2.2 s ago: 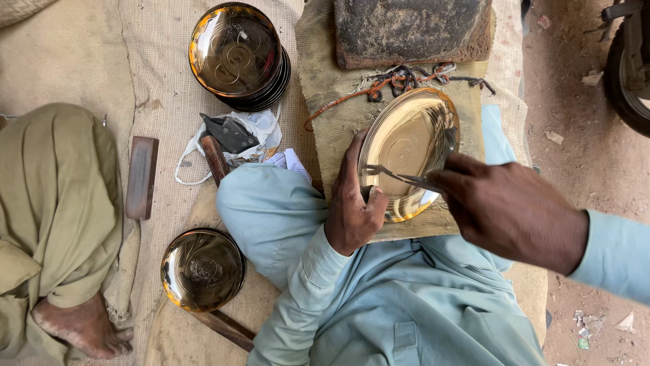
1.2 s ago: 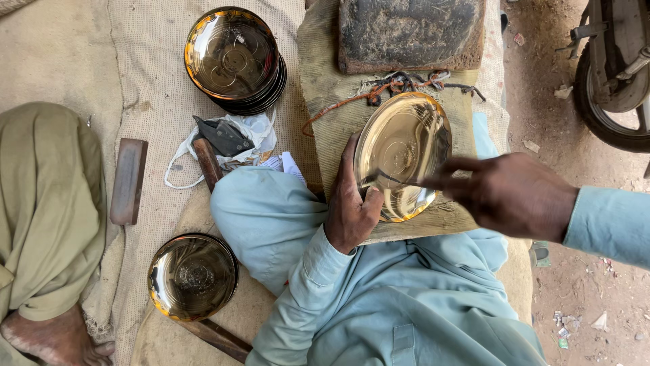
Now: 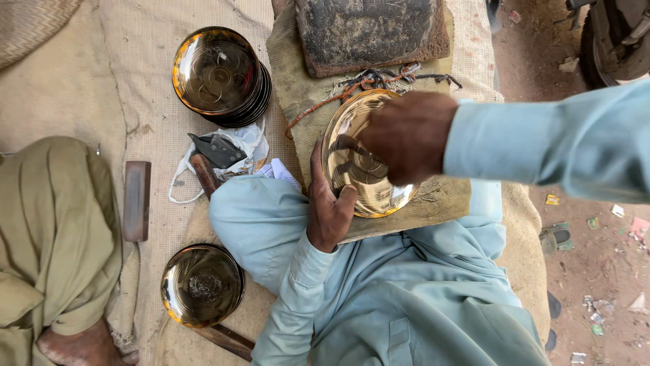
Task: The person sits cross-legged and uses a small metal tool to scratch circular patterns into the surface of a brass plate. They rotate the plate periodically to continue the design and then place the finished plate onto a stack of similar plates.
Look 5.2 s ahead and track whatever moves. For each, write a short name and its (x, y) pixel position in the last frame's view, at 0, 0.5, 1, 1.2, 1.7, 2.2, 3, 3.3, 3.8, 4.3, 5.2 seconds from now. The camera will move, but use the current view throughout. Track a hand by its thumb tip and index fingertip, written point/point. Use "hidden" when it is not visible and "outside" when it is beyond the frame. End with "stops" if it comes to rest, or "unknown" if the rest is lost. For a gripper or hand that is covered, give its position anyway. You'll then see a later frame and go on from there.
metal divider compass: (424, 179) (444, 183) (484, 192) (487, 195) (440, 200) (432, 201) (428, 186) (425, 183) (412, 177) (389, 164) (409, 177)
engraved brass plate: (368, 158) (385, 146) (383, 140) stops
left hand: (349, 190)/(324, 134) (337, 100)/(361, 72) (327, 114)/(319, 104) (346, 140)/(326, 115) (351, 148)/(335, 118) (350, 147)/(333, 119) (353, 153)/(334, 119) (353, 157)/(336, 120) (351, 171)/(334, 116) (355, 172)/(336, 114) (359, 167)/(336, 112)
right hand: (406, 167)/(402, 158) (447, 202)/(444, 185) (478, 217)/(480, 185) (477, 221)/(479, 191) (445, 221)/(439, 190) (439, 221)/(430, 189) (432, 201)/(431, 172) (435, 199)/(432, 170) (442, 203)/(409, 181) (406, 171)/(398, 162) (465, 195)/(443, 188)

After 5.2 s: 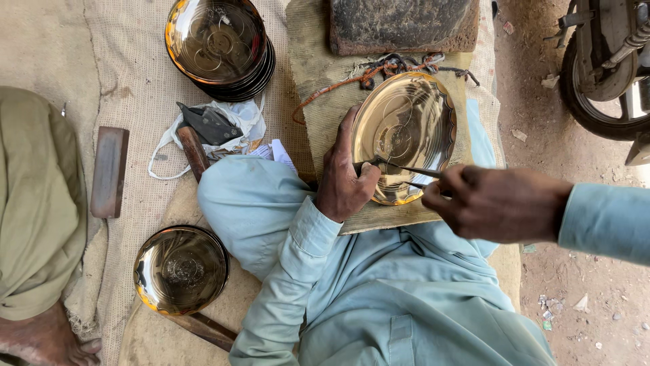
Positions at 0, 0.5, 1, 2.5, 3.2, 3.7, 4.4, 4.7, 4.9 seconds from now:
metal divider compass: (418, 178) (437, 162) (426, 168) (447, 202) (419, 183) (434, 183) (433, 173) (406, 167) (413, 161)
left hand: (372, 163)/(355, 103) (369, 163)/(354, 101) (366, 161)/(356, 101) (372, 156)/(342, 115) (367, 157)/(339, 118) (367, 154)/(336, 117) (368, 160)/(343, 114) (377, 176)/(359, 107) (380, 178)/(365, 109)
right hand: (474, 202)/(452, 192) (442, 183)/(434, 153) (430, 167)/(456, 179) (452, 222)/(447, 189) (449, 198)/(433, 175) (442, 200)/(438, 168) (448, 195)/(440, 160) (460, 194)/(420, 166) (437, 174)/(420, 167)

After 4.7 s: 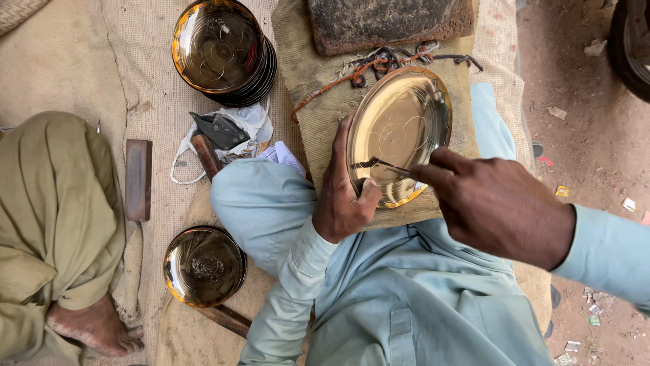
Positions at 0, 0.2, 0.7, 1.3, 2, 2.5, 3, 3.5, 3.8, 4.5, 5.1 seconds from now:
metal divider compass: (402, 171) (406, 165) (415, 184) (430, 166) (419, 166) (441, 171) (503, 162) (478, 167) (485, 191) (457, 208) (452, 203)
engraved brass plate: (399, 136) (401, 136) (396, 138) (394, 140) (396, 142) (383, 145) (417, 134) (416, 122) (424, 136) (409, 140) (409, 142)
left hand: (372, 180)/(347, 113) (374, 183)/(352, 115) (368, 183)/(346, 115) (368, 185)/(344, 117) (366, 184)/(342, 118) (349, 146)/(349, 94) (364, 131)/(350, 126) (368, 103)/(359, 84) (385, 143)/(369, 97) (371, 139)/(355, 103) (371, 143)/(356, 107)
right hand: (459, 198)/(418, 169) (430, 179)/(415, 171) (448, 224)/(441, 203) (442, 187)/(429, 159) (429, 168)/(446, 175) (463, 181)/(476, 166) (504, 182)/(506, 155) (481, 188)/(487, 162) (486, 213)/(487, 176) (461, 227)/(457, 193) (461, 227)/(453, 193)

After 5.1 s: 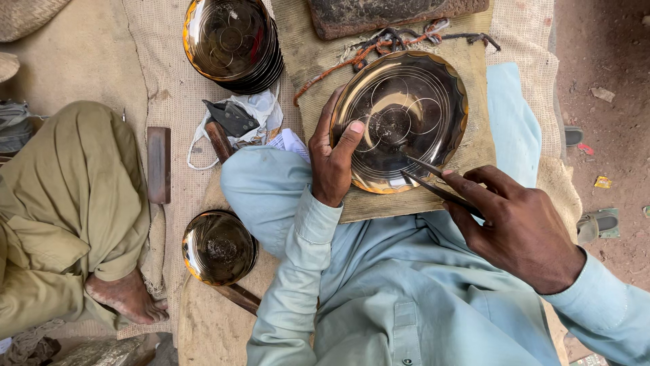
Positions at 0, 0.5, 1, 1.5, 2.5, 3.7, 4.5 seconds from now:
metal divider compass: (445, 186) (417, 163) (434, 165) (428, 157) (390, 147) (422, 153) (396, 139)
engraved brass plate: (399, 122) (398, 123) (399, 122) (398, 123) (394, 119) (395, 120) (338, 109)
left hand: (357, 124)/(344, 87) (358, 126)/(344, 88) (358, 124)/(345, 88) (359, 127)/(343, 87) (357, 135)/(349, 83) (359, 132)/(349, 82) (292, 114)/(281, 90)
right hand: (453, 211)/(446, 175) (466, 172)/(445, 160) (445, 186)/(444, 153) (461, 181)/(436, 150) (411, 161)/(421, 150) (434, 170)/(459, 173) (428, 163)/(431, 139)

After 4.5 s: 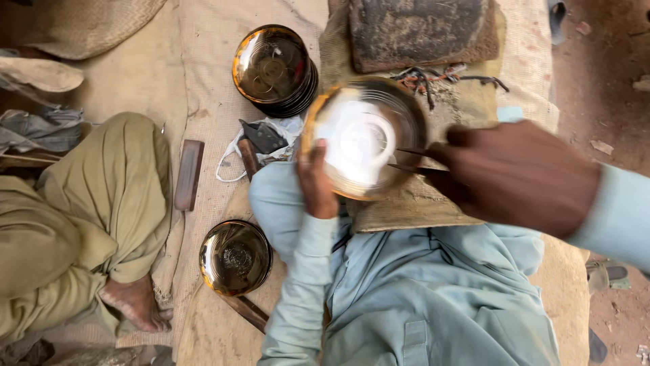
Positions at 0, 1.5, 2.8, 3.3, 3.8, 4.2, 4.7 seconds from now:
metal divider compass: (416, 162) (473, 180) (480, 210) (478, 210) (479, 208) (476, 204) (464, 187)
engraved brass plate: (363, 137) (227, 250) (246, 260) stops
engraved brass plate: (270, 64) (270, 64) (436, 156) stops
left hand: (322, 138)/(312, 118) (197, 275)/(183, 268) (402, 176)/(379, 137) (402, 178)/(378, 139) (399, 182)/(380, 140) stops
right hand: (444, 183)/(446, 164) (488, 199)/(485, 182) (483, 231)/(482, 199) (483, 230)/(478, 195) (483, 229)/(480, 197) (478, 222)/(473, 192) (478, 200)/(462, 180)

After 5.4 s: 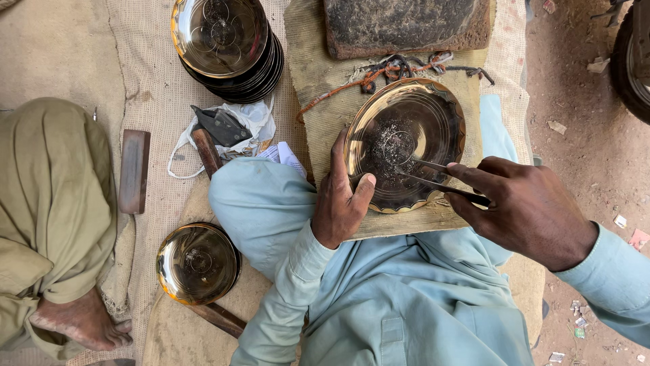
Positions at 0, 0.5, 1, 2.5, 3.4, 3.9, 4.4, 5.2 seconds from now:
metal divider compass: (442, 180) (444, 181) (424, 188) (438, 166) (435, 186) (465, 194) (495, 201) (479, 226)
engraved brass plate: (404, 144) (405, 147) (406, 144) (404, 142) (395, 144) (388, 110) (369, 133) (394, 141)
left hand: (368, 178)/(344, 127) (368, 177)/(344, 128) (370, 184)/(347, 126) (372, 183)/(349, 121) (369, 186)/(348, 121) (377, 187)/(346, 125) (384, 69)/(389, 18) (385, 151)/(367, 97)
right hand: (449, 203)/(450, 168) (449, 203)/(450, 167) (470, 210)/(424, 188) (451, 188)/(434, 163) (435, 180)/(457, 206) (380, 177)/(391, 168) (501, 225)/(499, 199) (471, 248)/(478, 209)

